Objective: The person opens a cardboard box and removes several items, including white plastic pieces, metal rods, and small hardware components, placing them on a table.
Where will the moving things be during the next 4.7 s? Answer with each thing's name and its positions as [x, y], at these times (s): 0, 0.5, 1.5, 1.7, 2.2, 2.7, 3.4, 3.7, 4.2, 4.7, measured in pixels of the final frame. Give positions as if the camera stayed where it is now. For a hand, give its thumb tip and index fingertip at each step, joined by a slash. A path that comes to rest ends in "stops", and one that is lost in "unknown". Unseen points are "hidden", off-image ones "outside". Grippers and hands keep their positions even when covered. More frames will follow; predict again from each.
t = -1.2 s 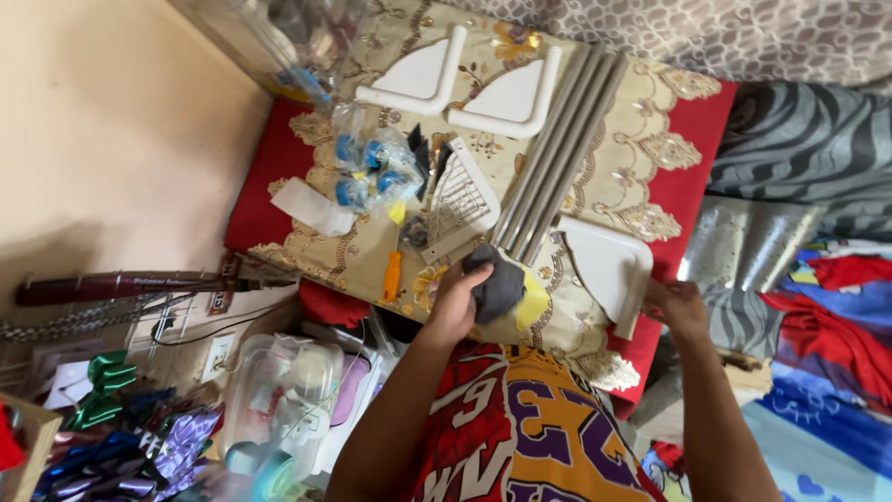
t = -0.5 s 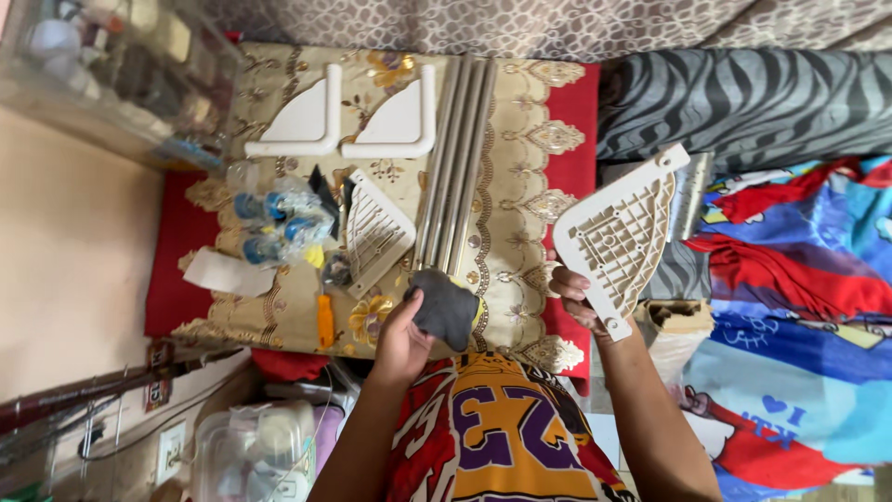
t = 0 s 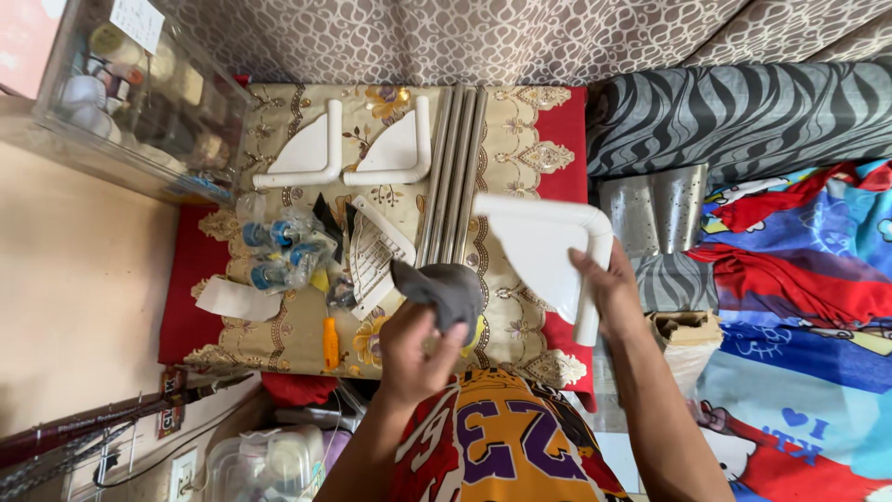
white plastic corner shelf: [549, 254] [559, 289] [557, 296] [632, 226] [589, 222] [594, 231] [560, 274] [545, 289] [558, 281] [566, 315]
gray and purple cloth: [443, 293] [536, 245] [477, 276] [444, 269] [501, 289] [539, 290] [522, 279] [517, 265] [516, 262] [520, 276]
left hand: [461, 327]/[465, 316] [531, 284]/[515, 246] [457, 249]/[477, 252] [422, 264]/[457, 246] [525, 282]/[513, 247] [552, 307]/[541, 243] [542, 304]/[520, 255] [524, 232]/[516, 238] [526, 290]/[520, 280] [546, 317]/[516, 285]
right hand: [574, 257]/[570, 236] [557, 295]/[568, 267] [581, 285]/[583, 263] [631, 249]/[632, 228] [560, 252]/[547, 233] [598, 252]/[575, 236] [577, 267]/[584, 259] [566, 259]/[569, 254] [568, 257]/[579, 239] [566, 291]/[590, 253]

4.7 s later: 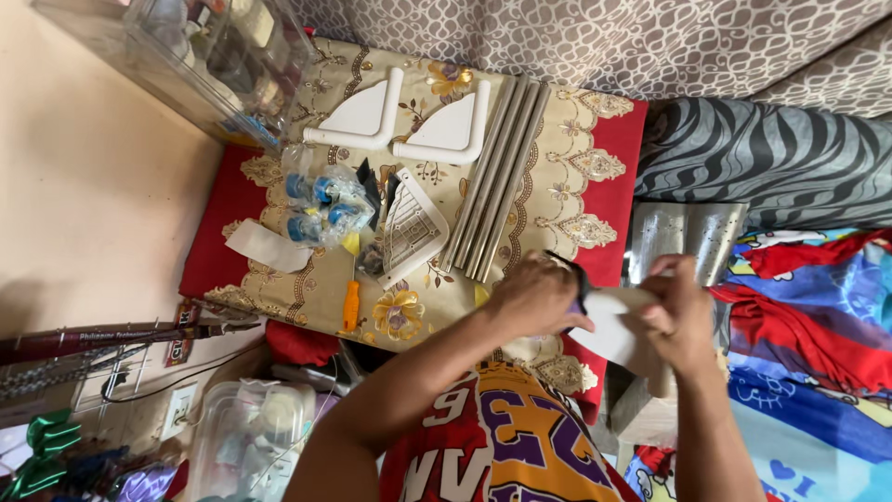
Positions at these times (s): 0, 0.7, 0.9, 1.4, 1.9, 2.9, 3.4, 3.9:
white plastic corner shelf: [623, 332] [581, 326] [567, 323] [600, 226] [568, 190] [581, 209] stops
gray and purple cloth: [571, 283] [532, 295] [515, 282] [477, 276] [461, 312] stops
folded white paper sheet: [268, 247] [268, 247] [268, 247] [268, 247] [268, 247] [496, 285] [572, 258] [569, 271]
left hand: [598, 329]/[571, 291] [530, 252]/[534, 269] [499, 233]/[514, 260] [504, 269]/[488, 279] [309, 259]/[296, 246] [467, 226]/[466, 219] [586, 297]/[570, 284] [575, 309]/[576, 287]
right hand: [635, 308]/[657, 275] [645, 261]/[626, 274] [618, 263]/[607, 279] [648, 210]/[638, 225] [591, 194]/[601, 189] [518, 301]/[509, 295] [566, 319]/[574, 265] [571, 327]/[588, 263]

